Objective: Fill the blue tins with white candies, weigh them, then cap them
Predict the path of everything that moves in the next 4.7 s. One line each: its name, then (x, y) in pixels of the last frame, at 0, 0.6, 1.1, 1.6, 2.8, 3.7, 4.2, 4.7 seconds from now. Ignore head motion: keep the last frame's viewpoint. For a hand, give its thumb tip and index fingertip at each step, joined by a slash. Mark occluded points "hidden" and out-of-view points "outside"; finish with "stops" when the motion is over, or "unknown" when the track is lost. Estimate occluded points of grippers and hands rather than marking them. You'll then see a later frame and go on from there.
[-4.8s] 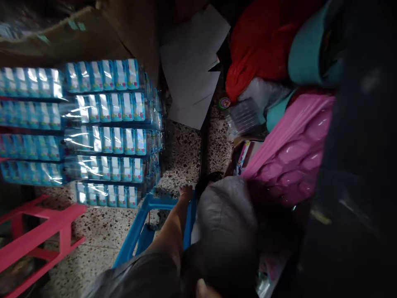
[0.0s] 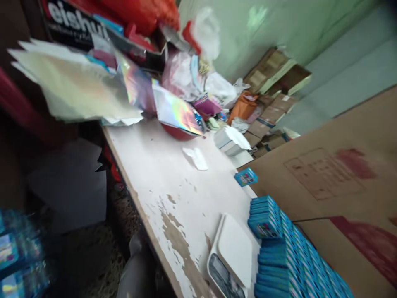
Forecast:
blue candy tin: (244, 179) (244, 179) (255, 171) (273, 219) (276, 251) (282, 226) (271, 227) (271, 227)
blue candy tin: (251, 175) (251, 175) (251, 175) (251, 175) (251, 175) (251, 175) (256, 171) (257, 180)

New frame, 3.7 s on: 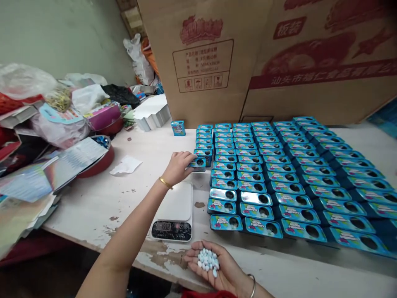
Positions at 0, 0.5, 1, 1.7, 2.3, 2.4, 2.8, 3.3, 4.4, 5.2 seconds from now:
blue candy tin: (179, 128) (179, 128) (173, 143) (174, 199) stops
handful of white candies: (208, 261) (209, 255) (210, 250) (223, 274) (227, 276) (227, 276) (223, 269) (224, 269) (217, 266) (216, 267)
left hand: (195, 169)/(197, 160) (181, 130)/(180, 121) (172, 143)/(173, 137) (203, 270)/(205, 248) (221, 280)/(222, 275) (220, 278)/(221, 272) (217, 273)/(219, 267) (219, 273)/(221, 266) (163, 205)/(164, 195) (152, 212)/(154, 201)

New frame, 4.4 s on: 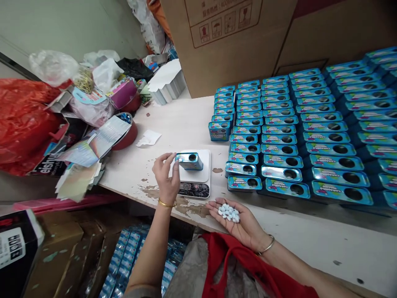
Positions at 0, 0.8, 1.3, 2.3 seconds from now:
left hand: (179, 163)/(178, 154) (169, 169)/(170, 161) (184, 170)/(185, 159) (189, 166)/(191, 157)

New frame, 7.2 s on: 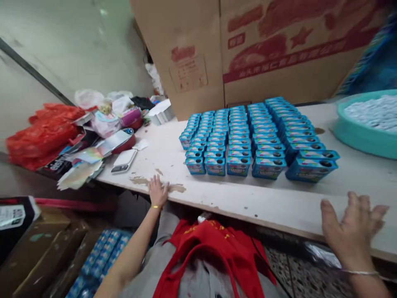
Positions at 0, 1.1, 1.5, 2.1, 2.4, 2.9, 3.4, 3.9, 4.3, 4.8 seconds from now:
shiny holographic sheet: (112, 142) (112, 142) (112, 142) (99, 153) (100, 159) (104, 161) (128, 151) stops
metal bowl of blue caps: (126, 132) (126, 132) (126, 132) (126, 132) (119, 144) (131, 141) (147, 157) (149, 152) (154, 154) (154, 154)
left hand: (168, 182)/(159, 175) (170, 186)/(162, 176) (111, 152)/(108, 155) (81, 156)/(82, 157) (80, 167)/(78, 167) (78, 165)/(76, 164) (107, 150)/(105, 151) (134, 154)/(132, 154) (149, 155)/(146, 151) (146, 154)/(148, 151)

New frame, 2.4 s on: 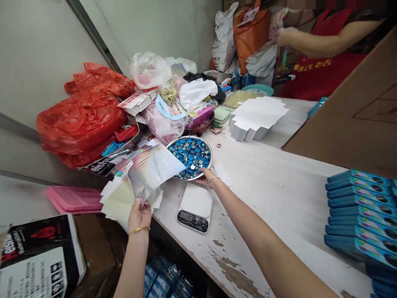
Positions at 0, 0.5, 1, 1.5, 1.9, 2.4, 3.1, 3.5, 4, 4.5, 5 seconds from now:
shiny holographic sheet: (155, 170) (159, 171) (187, 159) stops
metal bowl of blue caps: (189, 158) (211, 161) (272, 234) (305, 251) (295, 240) stops
handful of blue caps: hidden hidden hidden hidden hidden (314, 252) outside outside outside outside outside
left hand: (140, 197)/(138, 200) (138, 196)/(137, 197) (183, 178)/(179, 178) (267, 240)/(244, 220) (307, 259)/(283, 230) (308, 263)/(296, 241) (338, 276)/(324, 261) (368, 252)/(354, 243) outside outside outside/(394, 220)
right hand: (198, 165)/(196, 167) (226, 173)/(223, 175) (311, 276)/(315, 277) outside outside/(307, 242) (305, 252)/(297, 242) unknown

